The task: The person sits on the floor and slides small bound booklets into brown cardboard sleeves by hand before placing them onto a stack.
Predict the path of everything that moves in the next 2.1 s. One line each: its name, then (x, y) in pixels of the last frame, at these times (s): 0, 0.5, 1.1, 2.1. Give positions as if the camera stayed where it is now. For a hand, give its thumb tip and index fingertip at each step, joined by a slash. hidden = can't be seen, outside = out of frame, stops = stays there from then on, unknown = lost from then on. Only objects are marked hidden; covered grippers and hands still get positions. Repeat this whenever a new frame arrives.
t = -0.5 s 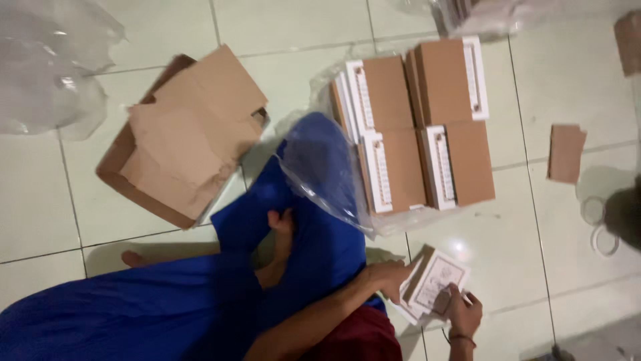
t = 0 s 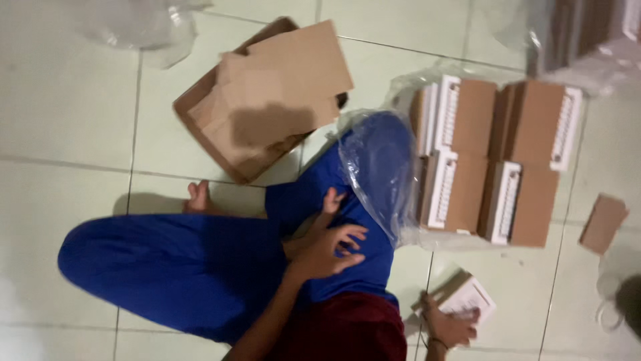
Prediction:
white printed booklet bundle with brown edge: (463, 302) (492, 306) hidden hidden
bundle of spiral-bound booklets with brown cardboard: (525, 205) (525, 205) (507, 206) (266, 154)
left hand: (361, 257)/(364, 232) (311, 196)/(314, 187) (264, 209)/(266, 203) (252, 179)/(236, 145)
right hand: (420, 294)/(479, 312) (518, 264)/(577, 291) (463, 227)/(519, 223) (271, 176)/(295, 142)

